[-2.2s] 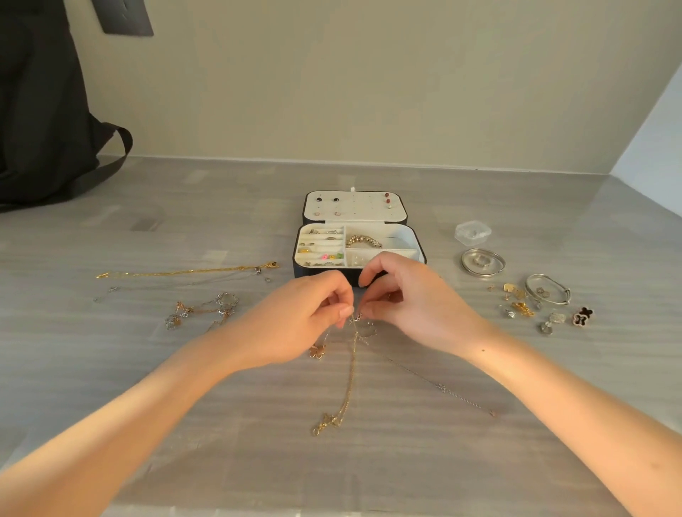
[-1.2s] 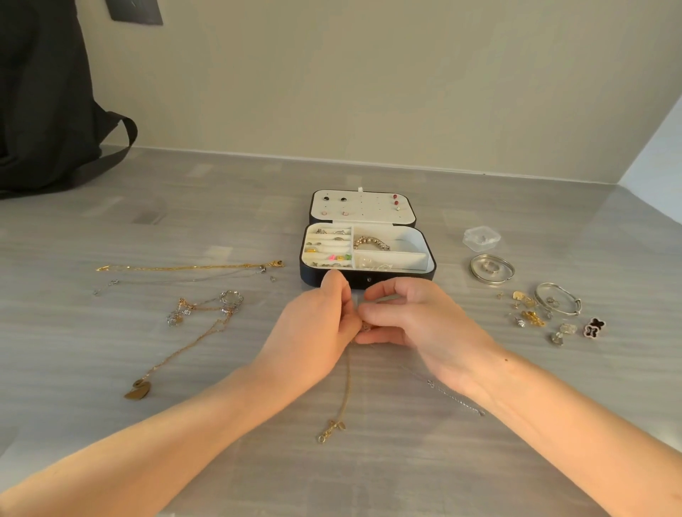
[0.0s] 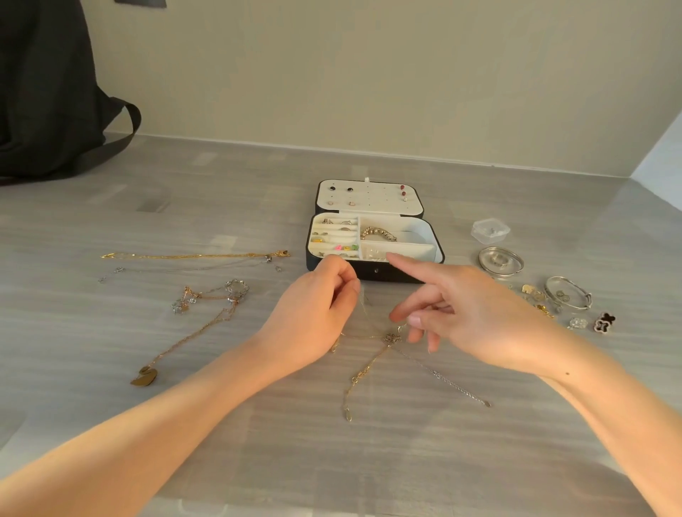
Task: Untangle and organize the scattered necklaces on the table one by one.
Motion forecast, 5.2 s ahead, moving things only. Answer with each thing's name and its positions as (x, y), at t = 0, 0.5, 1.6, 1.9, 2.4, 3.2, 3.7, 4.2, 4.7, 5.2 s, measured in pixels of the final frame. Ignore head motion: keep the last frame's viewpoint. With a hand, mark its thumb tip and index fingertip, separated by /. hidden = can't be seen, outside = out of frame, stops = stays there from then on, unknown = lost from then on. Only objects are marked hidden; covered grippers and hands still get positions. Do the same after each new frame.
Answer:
thin gold chain necklace: (375, 356) (378, 354) (388, 358) (385, 337) (395, 325) (419, 316) (420, 324) (413, 325) (414, 331) (420, 332)
thin silver chain necklace with charms: (405, 354) (400, 342) (410, 357) (412, 309) (412, 309) (407, 348) (402, 352) (399, 358) (402, 361) (425, 356)
left hand: (358, 276)/(353, 286) (359, 296)/(356, 287) (416, 383)/(392, 310) (368, 330)/(388, 302) (367, 334)/(379, 325) (406, 408)/(433, 363) (401, 434)/(433, 387) stops
right hand: (405, 311)/(372, 251) (424, 262)/(413, 216) (425, 323)/(424, 316) (362, 417)/(363, 403) (437, 300)/(448, 317) (483, 283)/(477, 301) (467, 338)/(482, 348) (441, 293)/(446, 298) (473, 305)/(463, 312) (478, 382)/(457, 360)

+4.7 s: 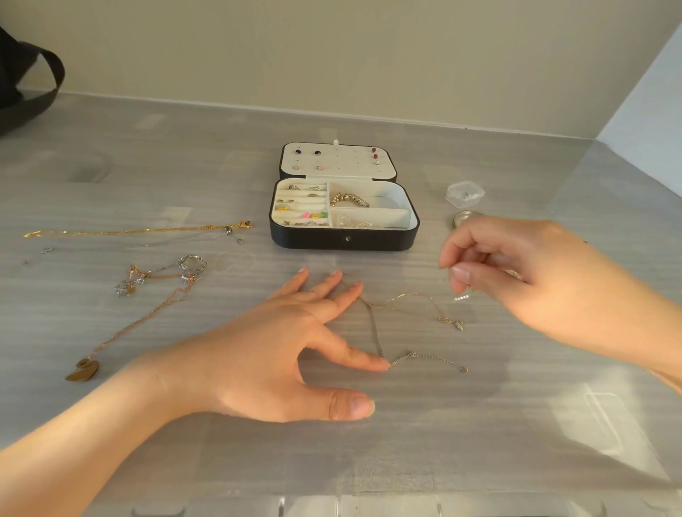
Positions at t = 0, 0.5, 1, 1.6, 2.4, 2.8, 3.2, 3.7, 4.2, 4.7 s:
thin gold chain necklace: (389, 301) (396, 302) (397, 303) (363, 302) (377, 311) (382, 316) (388, 318) (393, 316) (400, 317) (404, 317)
thin silver chain necklace with charms: (377, 333) (402, 326) (411, 337) (421, 346) (421, 346) (429, 355) (412, 359) (426, 358) (431, 355) (432, 354)
left hand: (379, 412)/(411, 361) (378, 412)/(410, 361) (370, 403)/(403, 361) (370, 340)/(372, 323) (370, 340)/(375, 323) (370, 349)/(377, 331) (368, 354)/(374, 335) (372, 357)/(381, 333) (380, 356)/(388, 334) (386, 357)/(395, 336)
right hand: (451, 269)/(440, 277) (456, 350)/(435, 328) (440, 335)/(438, 346) (378, 305)/(380, 311) (378, 304)/(388, 312) (387, 293)/(379, 298) (397, 292)/(396, 305) (412, 308)/(405, 313) (463, 315)/(439, 315) (449, 318)/(452, 325)

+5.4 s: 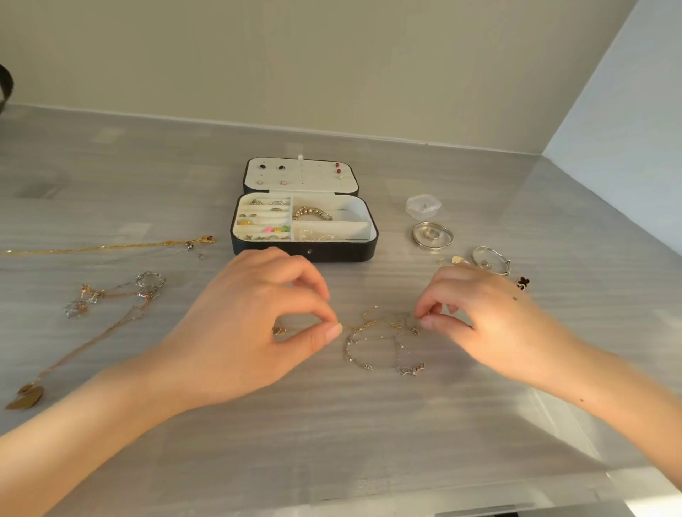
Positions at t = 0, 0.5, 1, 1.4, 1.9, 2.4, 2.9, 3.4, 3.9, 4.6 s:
thin gold chain necklace: (364, 324) (400, 326) (406, 326) (407, 319) (403, 290) (365, 288) (361, 297) (351, 309) (341, 321) (343, 319)
left hand: (343, 322)/(339, 328) (401, 324)/(395, 317) (404, 320)/(396, 321) (409, 297)/(401, 303) (403, 281)/(409, 287) (352, 301)/(351, 307) (344, 353)/(360, 339) (341, 368)/(359, 333) (321, 346)/(323, 315) (302, 346)/(315, 327)
right hand: (421, 322)/(418, 324) (409, 321)/(403, 324) (412, 321)/(408, 325) (411, 319)/(416, 320) (390, 300)/(395, 313) (376, 245)/(375, 261) (369, 257)/(372, 273) (360, 301)/(367, 299) (388, 314)/(398, 324) (385, 284)/(394, 298)

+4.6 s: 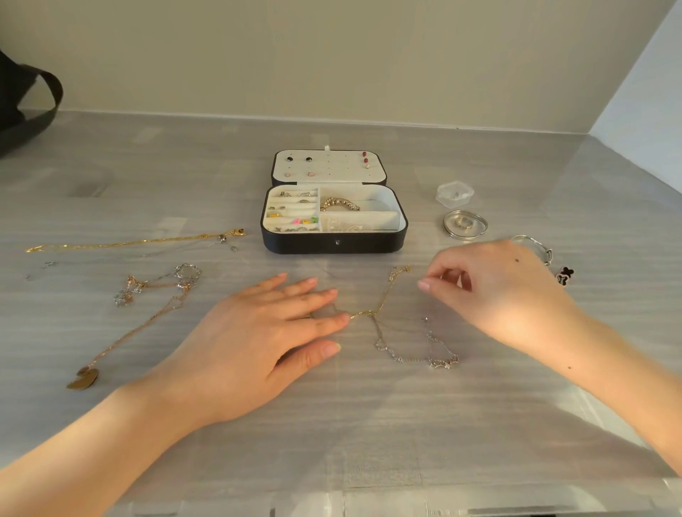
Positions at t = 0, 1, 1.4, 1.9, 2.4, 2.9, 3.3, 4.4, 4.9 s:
thin gold chain necklace: (373, 310) (387, 290) (385, 292) (388, 290) (386, 290) (386, 289) (388, 291) (356, 321) (370, 342)
thin silver chain necklace with charms: (424, 350) (428, 334) (417, 340) (415, 329) stops
left hand: (332, 336)/(345, 318) (375, 334)/(386, 309) (364, 313)/(369, 299) (361, 308)/(362, 296) (354, 306)/(355, 297) (353, 304)/(357, 295) (348, 304)/(355, 294) (324, 302)/(328, 307) (307, 309)/(347, 315)
right hand: (415, 275)/(425, 290) (415, 264)/(413, 265) (434, 273)/(412, 287) (452, 272)/(430, 285) (432, 272)/(395, 265) (438, 252)/(431, 277) (416, 268)/(416, 277) (402, 348)/(404, 365) (407, 331)/(410, 333)

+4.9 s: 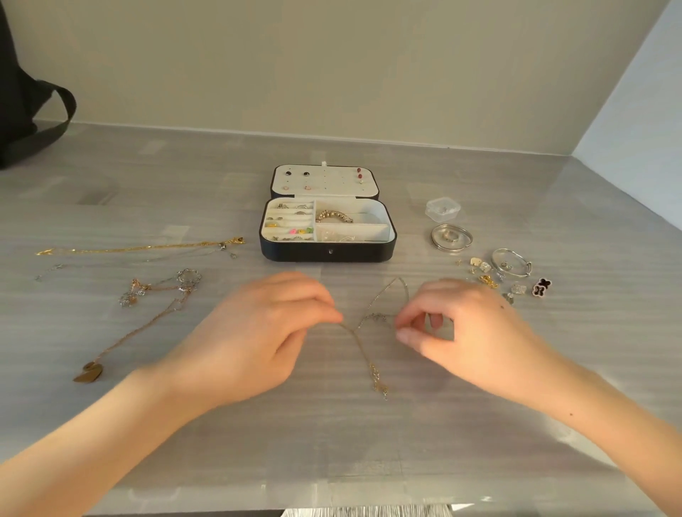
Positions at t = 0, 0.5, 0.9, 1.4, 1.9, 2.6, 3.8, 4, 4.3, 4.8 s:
thin silver chain necklace with charms: (386, 301) (384, 307) (399, 315) (393, 314) (414, 347) (416, 342) stops
left hand: (299, 312)/(337, 318) (307, 327)/(336, 326) (303, 332)/(335, 326) (304, 328)/(336, 325) (305, 328)/(337, 327) (305, 328)/(339, 325) (360, 309)/(363, 311) (359, 309)/(364, 311) (361, 311)/(365, 313) (360, 303)/(363, 310)
right hand: (392, 334)/(395, 336) (387, 325)/(397, 329) (402, 320)/(416, 332) (383, 282)/(382, 284) (350, 308)/(352, 315) (364, 312)/(351, 318) (362, 326)/(364, 309) (363, 326)/(354, 306) (356, 311)/(358, 316) (360, 311)/(361, 318)

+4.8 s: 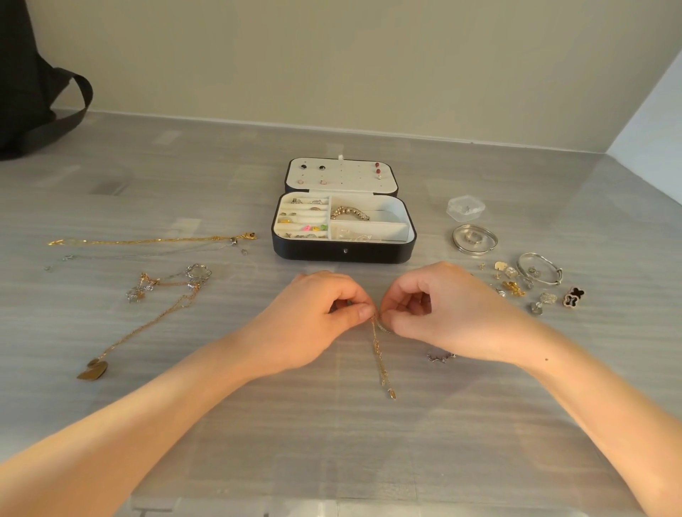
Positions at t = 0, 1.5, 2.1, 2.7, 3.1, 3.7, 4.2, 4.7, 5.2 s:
thin gold chain necklace: (376, 343) (383, 310) (358, 283) (346, 280) (334, 270) (311, 286) (335, 352) (408, 283) (255, 272)
thin silver chain necklace with charms: (440, 355) (440, 353) (423, 336) (419, 345) (431, 354) (381, 301) (412, 343) stops
left hand: (375, 307)/(378, 315) (366, 288)/(361, 304) (350, 265)/(343, 282) (339, 253)/(336, 264) (336, 250)/(336, 261) (330, 236)/(334, 249) (394, 257)/(386, 270) (366, 293)/(363, 311) (122, 282)/(123, 305)
right hand: (375, 316)/(376, 324) (387, 322)/(387, 311) (400, 320)/(404, 308) (378, 313)/(383, 312) (374, 303)/(354, 323) (370, 334)/(358, 303) (350, 295)/(329, 286) (507, 260)/(489, 295) (363, 254)/(357, 270)

